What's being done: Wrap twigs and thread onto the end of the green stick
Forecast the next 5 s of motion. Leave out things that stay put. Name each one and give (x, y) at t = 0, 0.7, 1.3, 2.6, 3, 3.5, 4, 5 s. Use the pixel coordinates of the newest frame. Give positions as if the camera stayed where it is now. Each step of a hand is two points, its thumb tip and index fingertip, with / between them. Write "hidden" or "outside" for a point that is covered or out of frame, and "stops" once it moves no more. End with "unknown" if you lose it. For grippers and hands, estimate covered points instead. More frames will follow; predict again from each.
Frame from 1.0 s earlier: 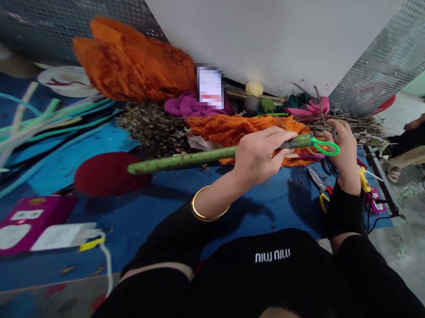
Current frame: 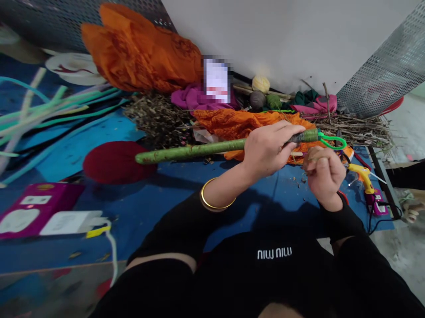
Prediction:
green wrapped stick with red bulb and wire loop: (216, 148) (214, 148) (214, 150) (216, 152) (215, 149) (212, 147) (215, 148) (222, 155)
thin green thread: (308, 154) (298, 153) (314, 146) (343, 133) (310, 125) (311, 147) (301, 151) (306, 135)
left hand: (291, 142)/(303, 130) (292, 142)/(300, 133) (290, 146)/(298, 138) (293, 145)/(303, 136) (293, 144)/(305, 133) (292, 141)/(305, 131) (293, 142)/(300, 130) (296, 155)/(302, 150)
right hand: (317, 159)/(307, 172) (298, 172)/(290, 178) (319, 156)/(311, 161) (355, 129)/(353, 139) (309, 138)/(308, 124) (312, 160)/(306, 165) (295, 169)/(292, 177) (317, 134)/(307, 136)

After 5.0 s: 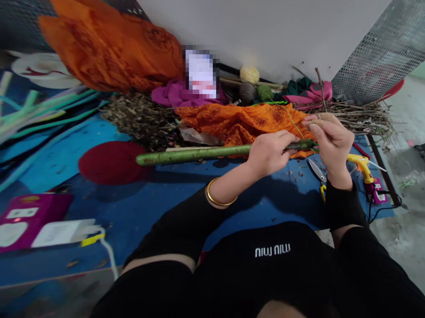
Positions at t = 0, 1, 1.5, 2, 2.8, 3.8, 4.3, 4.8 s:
green wrapped stick with red bulb and wire loop: (212, 153) (205, 152) (201, 149) (199, 147) (203, 146) (204, 149) (205, 149) (208, 153)
thin green thread: (299, 126) (329, 133) (301, 144) (301, 140) (289, 145) (304, 132) (305, 128) (305, 125)
left hand: (291, 148)/(298, 142) (288, 141)/(298, 132) (286, 138)/(298, 126) (283, 135)/(296, 122) (288, 134)/(295, 125) (285, 140)/(295, 133) (283, 140)/(292, 131) (290, 143)/(297, 136)
right hand: (310, 124)/(300, 128) (342, 132)/(346, 141) (299, 147)/(293, 128) (302, 154)/(298, 162) (287, 156)/(288, 165) (314, 137)/(298, 141) (311, 141)/(299, 147) (311, 127)/(303, 141)

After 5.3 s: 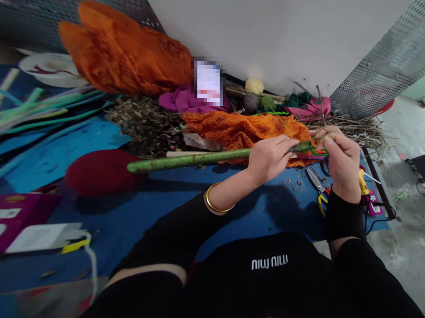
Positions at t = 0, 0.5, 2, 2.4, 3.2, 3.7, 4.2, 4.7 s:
thin green thread: (316, 139) (320, 133) (291, 154) (291, 155) (307, 144) (306, 147) (303, 142) (304, 140)
left hand: (289, 151)/(298, 143) (290, 150)/(298, 141) (292, 145)/(296, 134) (291, 147)/(295, 139) (288, 153)/(294, 148) (287, 153)/(294, 148) (287, 153)/(292, 147) (289, 153)/(297, 146)
right hand: (323, 139)/(318, 151) (331, 125)/(327, 135) (285, 167)/(286, 178) (283, 168)/(282, 177) (316, 140)/(307, 151) (315, 146)/(308, 157) (306, 140)/(302, 151) (309, 137)/(305, 148)

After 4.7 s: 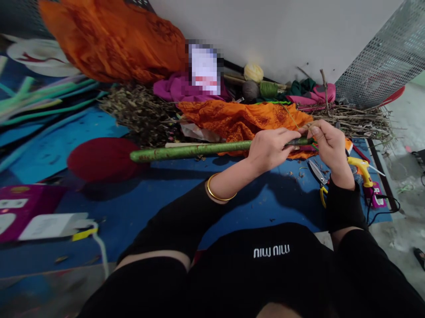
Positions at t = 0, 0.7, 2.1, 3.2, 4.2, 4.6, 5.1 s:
green wrapped stick with red bulb and wire loop: (207, 149) (203, 147) (199, 143) (205, 142) (208, 144) (210, 151) (203, 147)
thin green thread: (307, 130) (324, 133) (302, 146) (295, 142) (304, 127) (305, 129) (319, 132)
left hand: (291, 144)/(299, 137) (288, 138)/(296, 132) (288, 133)/(297, 124) (289, 133)/(294, 123) (289, 141)/(295, 133) (293, 147)/(301, 137) (290, 138)/(299, 131)
right hand: (312, 126)/(307, 139) (337, 138)/(337, 149) (297, 145)/(297, 157) (287, 155)/(288, 168) (310, 130)/(300, 124) (305, 128)/(297, 128) (322, 137)/(326, 147)

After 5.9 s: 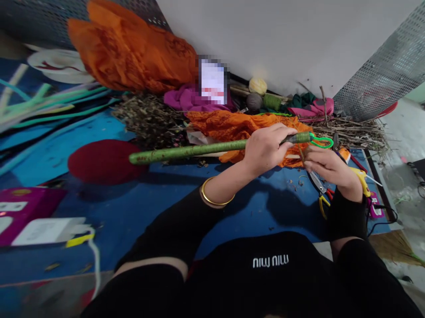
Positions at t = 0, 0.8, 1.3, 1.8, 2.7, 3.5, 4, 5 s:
green wrapped stick with red bulb and wire loop: (207, 149) (208, 150) (210, 149) (211, 152) (217, 157) (210, 150) (206, 146) (212, 149)
thin green thread: (302, 154) (289, 156) (307, 146) (306, 146) (300, 136) (299, 152) (296, 152) (304, 151)
left hand: (288, 141)/(296, 133) (291, 142)/(294, 134) (285, 145)/(292, 138) (286, 150)/(291, 145) (293, 154)/(299, 149) (288, 144)/(297, 136) (286, 139)/(291, 130) (285, 146)/(291, 140)
right hand: (304, 164)/(309, 173) (284, 165)/(287, 175) (309, 151)/(302, 158) (315, 147)/(306, 157) (309, 136)/(307, 150) (300, 162)/(302, 168) (299, 159)/(295, 169) (313, 152)/(304, 156)

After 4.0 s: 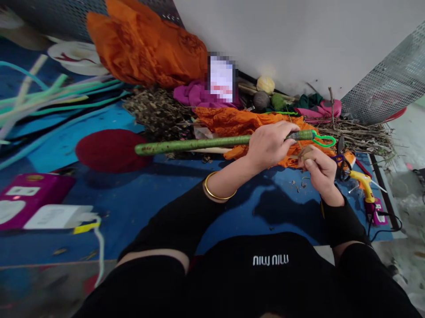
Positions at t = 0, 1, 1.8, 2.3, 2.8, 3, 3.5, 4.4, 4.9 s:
green wrapped stick with red bulb and wire loop: (212, 143) (218, 146) (221, 153) (218, 148) (221, 147) (220, 146) (217, 145) (223, 145) (223, 147)
thin green thread: (302, 153) (310, 152) (299, 137) (328, 143) (308, 154) (306, 134) (302, 152) (293, 161) (313, 150)
left hand: (291, 139)/(297, 131) (290, 147)/(297, 141) (294, 154)/(302, 146) (294, 145)/(299, 137) (294, 147)/(301, 139) (295, 146)/(301, 138) (292, 141)/(300, 134) (290, 149)/(300, 141) (290, 152)/(300, 146)
right hand: (304, 161)/(300, 170) (320, 154)/(310, 157) (311, 142)/(308, 151) (338, 148)/(333, 158) (309, 150)/(313, 152) (309, 153)/(306, 134) (303, 161)/(301, 167) (284, 173)/(286, 183) (328, 151)/(312, 153)

